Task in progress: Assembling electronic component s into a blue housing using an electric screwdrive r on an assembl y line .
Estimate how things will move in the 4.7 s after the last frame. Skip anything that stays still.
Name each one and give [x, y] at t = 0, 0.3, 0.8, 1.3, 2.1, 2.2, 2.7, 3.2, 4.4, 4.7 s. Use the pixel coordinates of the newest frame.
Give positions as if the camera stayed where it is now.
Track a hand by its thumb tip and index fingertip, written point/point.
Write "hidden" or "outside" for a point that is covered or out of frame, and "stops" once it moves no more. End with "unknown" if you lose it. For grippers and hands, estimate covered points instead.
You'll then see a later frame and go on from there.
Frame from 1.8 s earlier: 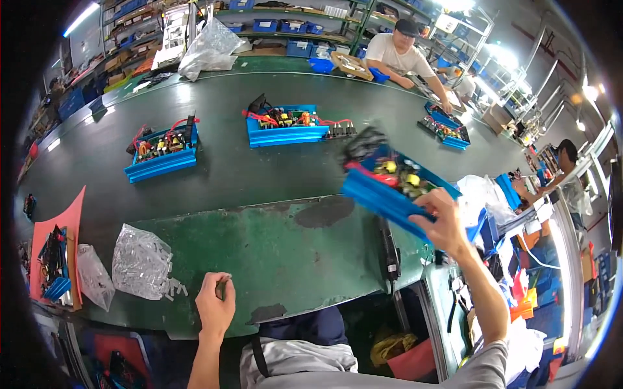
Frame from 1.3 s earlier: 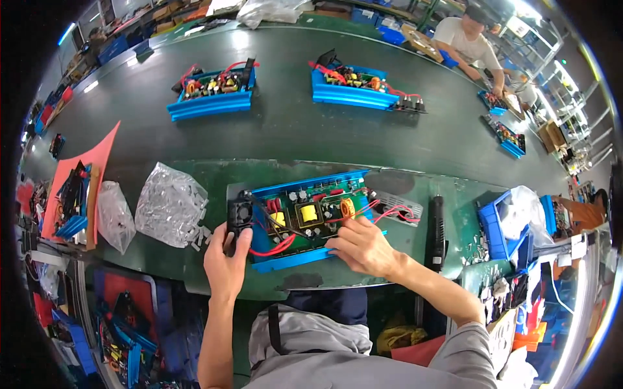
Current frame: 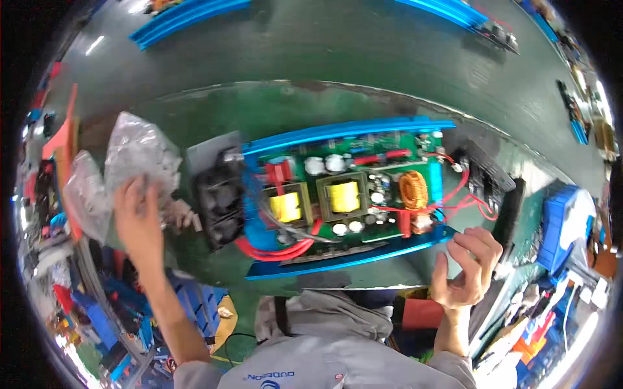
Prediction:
black electric screwdriver: [506, 222] [506, 222] [506, 222] [506, 222] [506, 222] [506, 222] [506, 222] [504, 222] [353, 293] [354, 303]
metal tweezers: hidden hidden hidden [252, 300] [326, 275] [330, 280] [334, 277] [298, 254] [296, 224] [291, 244]
small metal clamp strip: hidden hidden hidden hidden [380, 280] [383, 291] [384, 291] [354, 241] hidden hidden
left hand: [146, 188]/[137, 178] [153, 179]/[146, 175] [167, 180]/[166, 163] [278, 280]/[277, 258] [339, 288]/[332, 259] [343, 290]/[338, 266] [344, 285]/[339, 264] [305, 253]/[304, 245] [316, 218]/[312, 201] [314, 234]/[316, 228]
right hand: [443, 255]/[451, 244] [432, 260]/[437, 254] [416, 276]/[417, 277] [322, 310]/[325, 294] [391, 285]/[388, 277] [389, 290]/[387, 283] [388, 291]/[392, 288] [492, 253]/[516, 246] [358, 326]/[366, 302] [385, 309]/[353, 325]

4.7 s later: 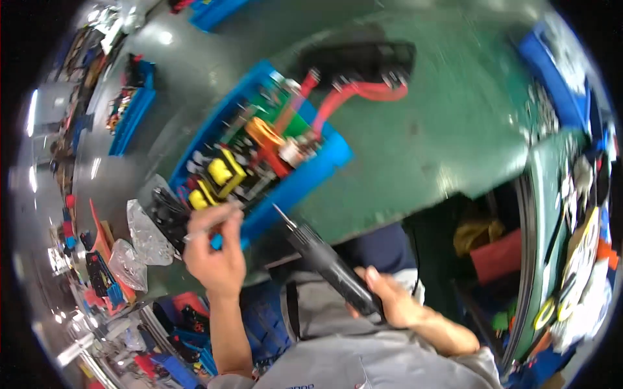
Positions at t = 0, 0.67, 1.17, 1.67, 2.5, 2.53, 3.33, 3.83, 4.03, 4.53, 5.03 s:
blue housing with circuit board: [255, 158] [255, 158] [255, 158] [255, 158] [263, 200] [264, 200] [272, 196] [260, 169] [260, 169] [257, 166] [263, 157]
black electric screwdriver: [333, 270] [366, 280] [353, 280] [341, 286] [337, 279] [337, 280] [337, 280] [358, 283] [354, 282] [356, 283] [381, 277]
metal tweezers: [209, 228] [236, 241] [220, 255] hidden hidden hidden hidden hidden hidden hidden hidden
left hand: [230, 214]/[223, 208] [249, 224]/[235, 216] [250, 239]/[221, 222] [241, 240]/[228, 228] [220, 287]/[207, 277] [220, 287]/[207, 277] [222, 281]/[211, 271] [253, 252]/[231, 229] [263, 240]/[248, 210] [258, 245]/[257, 212] [226, 237]/[215, 221]
right hand: [367, 267]/[344, 297] [398, 267]/[353, 314] [367, 309]/[350, 299] [353, 317]/[348, 302] [351, 314]/[342, 302] [351, 313]/[343, 301] [351, 312]/[345, 295] [366, 319]/[364, 305] [375, 300]/[362, 303] [380, 285]/[354, 301] [410, 286]/[379, 294]

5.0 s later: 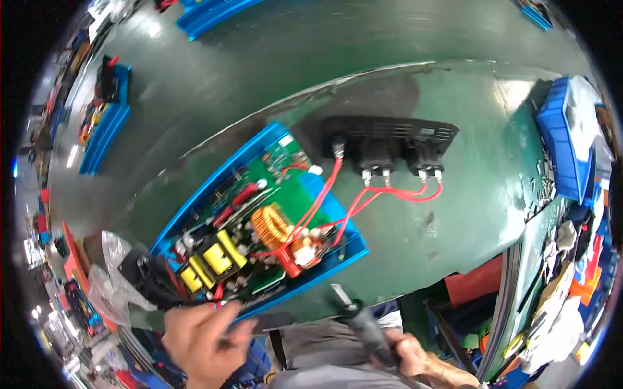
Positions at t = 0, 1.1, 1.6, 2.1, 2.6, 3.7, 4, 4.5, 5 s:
blue housing with circuit board: [255, 229] [238, 230] [238, 234] [256, 212] [242, 213] [251, 209] [248, 209] [239, 192] [253, 210]
black electric screwdriver: [370, 334] [498, 179] [498, 179] [498, 179] [498, 179] [308, 329] [296, 333] [293, 340] [315, 343]
black end panel with two fans: [151, 277] [133, 290] [153, 287] [149, 248] [148, 293] stops
left hand: [222, 321]/[210, 310] [148, 304]/[124, 299] [159, 344]/[145, 334] [241, 303]/[223, 299] [173, 303]/[163, 302] [186, 261]/[185, 251] [188, 257]/[190, 250] [180, 257]/[182, 247] [218, 305]/[226, 288]
right hand: [398, 345]/[365, 343] [234, 336]/[197, 315] [207, 292]/[170, 261] [227, 245]/[222, 222] [364, 247]/[366, 219] [329, 360]/[335, 329] [312, 360]/[316, 331] [327, 338]/[299, 354] [344, 346]/[315, 354]

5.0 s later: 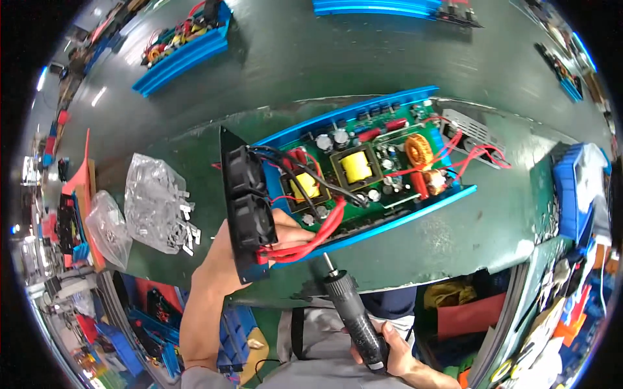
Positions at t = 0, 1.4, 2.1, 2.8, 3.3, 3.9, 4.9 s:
black electric screwdriver: [354, 319] [387, 300] [372, 298] [372, 307] [377, 311] [381, 310] [417, 295]
left hand: [280, 256]/[302, 237] [199, 238]/[194, 233] [303, 257]/[313, 241] [345, 224]/[341, 221] [335, 229]/[339, 220] [335, 235]/[345, 225] [308, 244]/[305, 214]
right hand: [384, 323]/[343, 336] [412, 321]/[384, 312] [393, 321]/[380, 302] [402, 315]/[365, 320] [410, 312]/[365, 328] [413, 304]/[358, 336] [435, 305]/[406, 311]

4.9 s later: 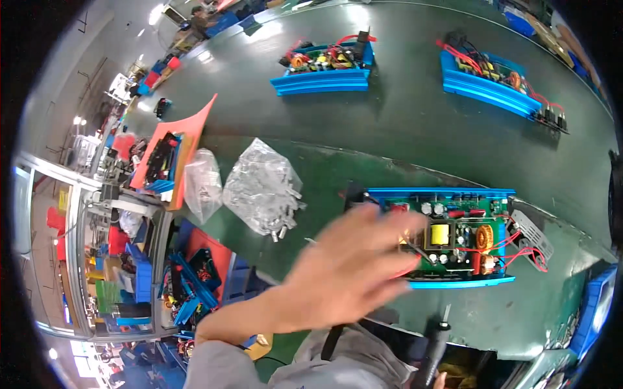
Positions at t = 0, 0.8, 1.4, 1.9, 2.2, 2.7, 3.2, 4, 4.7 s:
blue housing with circuit board: [440, 236] [440, 236] [440, 236] [440, 236] [439, 234] [440, 233] [438, 235] [439, 231] [473, 270]
black electric screwdriver: [433, 355] [433, 352] [389, 336] [384, 332] [377, 343] [381, 355] [382, 356] [483, 359] [546, 313]
black end panel with two fans: [355, 226] [355, 226] [355, 226] [355, 226] [355, 226] [355, 226] [355, 226] [354, 251] [516, 344]
small metal clamp strip: hidden [297, 195] [359, 228] [410, 267] hidden hidden hidden hidden hidden
left hand: [387, 274]/[398, 252] [286, 201]/[285, 191] [353, 233]/[358, 220] [396, 259]/[410, 257] [397, 257]/[401, 255] [394, 273]/[396, 266] [382, 292]/[395, 275] [433, 194]/[402, 193] [461, 302]/[456, 327]
right hand: [443, 369]/[416, 366] [447, 366]/[421, 352] [398, 362]/[397, 347] [394, 359]/[391, 343] [399, 357]/[366, 358] [409, 362]/[356, 362] [407, 362]/[358, 358] [481, 377]/[469, 356] [512, 354]/[517, 341]

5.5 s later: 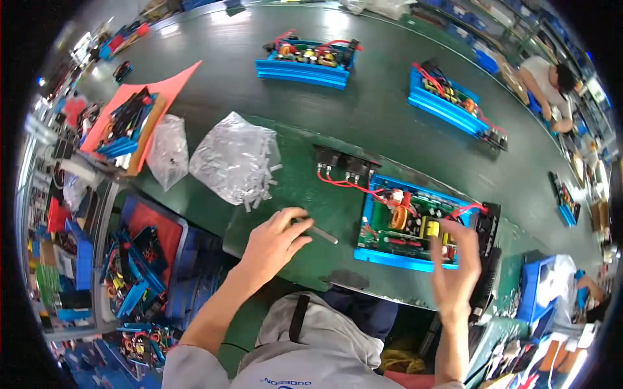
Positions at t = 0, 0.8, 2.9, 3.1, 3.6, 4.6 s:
black electric screwdriver: [488, 282] hidden [408, 316] [411, 315] [405, 313] [396, 333]
metal tweezers: [317, 230] [259, 245] [405, 225] [404, 225] [410, 225] [455, 251]
left hand: [306, 238]/[307, 227] [291, 244]/[290, 237] [412, 231]/[414, 220] [412, 231]/[413, 220] [412, 232]/[414, 224] [414, 264]/[426, 257]
right hand: [434, 241]/[441, 225] [297, 179]/[290, 174] [397, 335]/[386, 326] [401, 336]/[389, 321] [408, 331]/[383, 323] [420, 342]/[381, 343]

